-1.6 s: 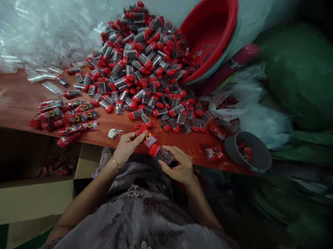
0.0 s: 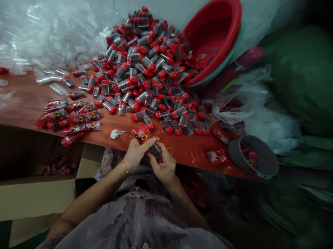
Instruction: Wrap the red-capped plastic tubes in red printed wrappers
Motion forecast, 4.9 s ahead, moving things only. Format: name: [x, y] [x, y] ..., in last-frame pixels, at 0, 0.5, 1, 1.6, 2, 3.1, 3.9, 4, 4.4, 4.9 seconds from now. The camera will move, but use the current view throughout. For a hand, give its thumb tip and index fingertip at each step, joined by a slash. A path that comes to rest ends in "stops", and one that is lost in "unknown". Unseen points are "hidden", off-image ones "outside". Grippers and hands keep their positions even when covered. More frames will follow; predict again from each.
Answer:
red-capped plastic tube: [153, 148] [157, 147] [155, 149] [153, 149] [161, 143] [167, 144] stops
red printed wrapper: [146, 136] [151, 134] [145, 137] [145, 138] [160, 136] [166, 143] stops
left hand: [156, 138]/[157, 138] [154, 140]/[158, 144] [157, 140]/[158, 139] [157, 138]/[159, 135] [166, 147]/[163, 142] [165, 147]/[166, 144] [165, 147]/[166, 143] [165, 147]/[165, 143] [162, 146]/[165, 143] [164, 148]/[167, 138]
right hand: [150, 153]/[154, 142] [153, 152]/[156, 143] [151, 154]/[154, 143] [148, 153]/[151, 144] [156, 150]/[161, 142] [172, 145]/[171, 147] [171, 145]/[169, 147] [171, 145]/[169, 146] [168, 148]/[167, 144] [164, 146]/[164, 145]

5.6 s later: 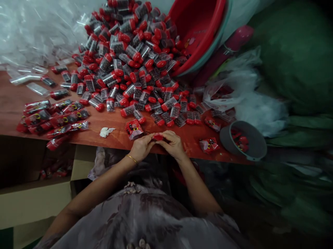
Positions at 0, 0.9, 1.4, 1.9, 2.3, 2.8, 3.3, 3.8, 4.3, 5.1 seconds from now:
red-capped plastic tube: [158, 138] [159, 138] [71, 117] [36, 119] hidden hidden hidden hidden hidden hidden
red printed wrapper: [158, 138] [159, 137] [73, 116] [37, 117] hidden hidden hidden hidden hidden hidden
red-capped plastic tube: [139, 117] [139, 117] [139, 117] [139, 117] [139, 117] [139, 117] [139, 117] [139, 117] [148, 119] [150, 122]
red printed wrapper: hidden hidden hidden hidden hidden hidden hidden hidden [131, 130] [141, 135]
left hand: [154, 142]/[157, 135] [155, 142]/[155, 137] [84, 125]/[85, 125] [46, 117]/[31, 120] [132, 123]/[130, 118] [108, 131]/[104, 129] [133, 128]/[130, 121] [132, 127]/[132, 125] [130, 126]/[130, 123] [141, 137]/[142, 137]
right hand: [156, 141]/[155, 136] [156, 142]/[155, 140] [155, 129]/[155, 122] [155, 128]/[155, 123] [155, 127]/[154, 123] [156, 127]/[154, 124] [156, 127]/[154, 124] [154, 126]/[154, 122] [149, 123]/[148, 119] [143, 138]/[139, 143]

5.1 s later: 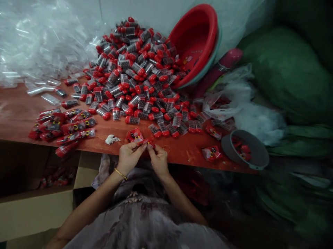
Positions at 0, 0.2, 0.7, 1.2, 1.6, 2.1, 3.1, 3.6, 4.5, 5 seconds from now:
red-capped plastic tube: [155, 131] [155, 131] [156, 132] [153, 134] [153, 134] [153, 134] [161, 152] [155, 153] [155, 148] [151, 144]
red printed wrapper: [146, 143] [144, 141] [136, 140] [140, 147] [143, 153] [141, 151] [141, 143] [144, 144] [144, 140] [150, 141]
left hand: [146, 145]/[147, 144] [147, 146]/[146, 150] [136, 137]/[133, 141] [143, 145]/[141, 150] [148, 158]/[147, 156] [145, 155]/[143, 154] [142, 140]/[141, 143] [144, 140]/[144, 142] [148, 141]/[147, 141] [156, 147]/[156, 148]
right hand: [148, 146]/[144, 150] [149, 146]/[148, 156] [158, 133]/[149, 129] [163, 139]/[158, 133] [151, 148]/[150, 152] [147, 151]/[146, 156] [160, 158]/[159, 156] [154, 158]/[152, 159] [152, 152]/[151, 155] [152, 153]/[155, 149]

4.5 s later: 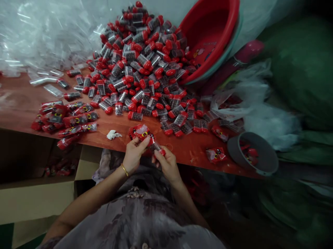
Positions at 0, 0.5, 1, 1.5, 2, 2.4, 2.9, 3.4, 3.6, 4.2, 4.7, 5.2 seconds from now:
red-capped plastic tube: [157, 147] [154, 142] [113, 133] [44, 141] hidden hidden hidden hidden hidden hidden hidden hidden
red printed wrapper: [146, 138] [152, 139] [113, 131] [44, 143] hidden hidden hidden hidden hidden hidden hidden hidden
red-capped plastic tube: [166, 128] [166, 128] [166, 128] [165, 133] [167, 135] [167, 135] [167, 135] [167, 135] [169, 138] [162, 158] [161, 154] [157, 149]
red printed wrapper: hidden hidden hidden hidden [138, 133] [147, 130] [146, 135] [142, 138] [144, 138] [149, 141] [150, 141] [143, 137]
left hand: [151, 139]/[150, 139] [158, 145]/[158, 147] [117, 133]/[117, 138] [135, 133]/[132, 125] [140, 133]/[141, 131] [144, 134]/[140, 123] [149, 137]/[148, 137] [143, 132]/[140, 136] [145, 133]/[143, 138] [149, 138]/[148, 140] [152, 141]/[150, 138] [155, 141]/[154, 144]
right hand: [154, 150]/[153, 153] [154, 151]/[157, 147] [148, 140]/[147, 135] [166, 140]/[167, 131] [162, 142]/[160, 137] [151, 132]/[146, 136] [149, 137]/[148, 146] [174, 134]/[165, 131] [172, 139]/[167, 132] [164, 159]/[162, 148] [159, 155]/[159, 144] [153, 152]/[155, 142]

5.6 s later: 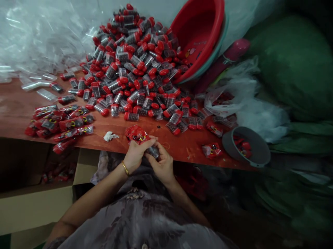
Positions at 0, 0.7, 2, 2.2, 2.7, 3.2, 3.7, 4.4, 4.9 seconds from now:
red-capped plastic tube: [150, 149] [153, 147] [114, 124] [55, 118] hidden hidden hidden hidden hidden
red printed wrapper: [141, 138] [146, 134] [108, 121] [53, 118] hidden hidden hidden hidden hidden
red-capped plastic tube: [173, 128] [173, 128] [173, 128] [173, 128] [168, 128] [162, 131] [163, 132] [163, 132] [165, 136]
red printed wrapper: hidden hidden hidden hidden hidden [136, 134] [136, 135] [142, 132] [144, 134]
left hand: [155, 140]/[154, 139] [159, 140]/[158, 139] [113, 121]/[117, 124] [41, 115]/[61, 112] [71, 111]/[75, 107] [138, 135]/[138, 133] [135, 128]/[137, 128] [144, 133]/[143, 133] [144, 131]/[143, 131]
right hand: [146, 153]/[148, 143] [146, 151]/[150, 143] [153, 146]/[154, 139] [176, 155]/[174, 153] [169, 133]/[170, 127] [165, 137]/[166, 131] [146, 136]/[147, 130] [147, 133]/[144, 136] [155, 132]/[154, 129]

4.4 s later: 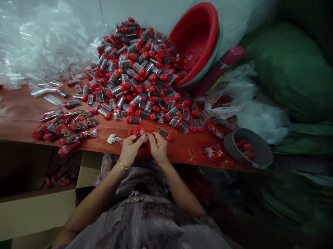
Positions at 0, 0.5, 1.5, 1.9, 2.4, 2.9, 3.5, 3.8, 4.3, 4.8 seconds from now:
red-capped plastic tube: [165, 134] [167, 138] [173, 145] [162, 155] [163, 151] [162, 147] [160, 146] [158, 145] [151, 143] hidden
red printed wrapper: [145, 134] [146, 137] [149, 141] [151, 144] [151, 140] [155, 136] [151, 136] [148, 136] [146, 139] hidden
left hand: [147, 135]/[146, 135] [147, 133]/[146, 133] [149, 136]/[148, 137] [153, 140]/[152, 141] [157, 144]/[155, 143] [157, 142]/[157, 143] [159, 139]/[161, 142] [159, 139]/[161, 141] [156, 144]/[160, 150] [79, 120]/[95, 121]
right hand: [150, 135]/[147, 139] [157, 135]/[156, 131] [172, 147]/[169, 146] [163, 158]/[161, 158] [161, 154]/[160, 155] [162, 151]/[159, 148] [159, 149]/[157, 149] [158, 150]/[153, 148] [150, 148]/[158, 152] [148, 143]/[150, 141]

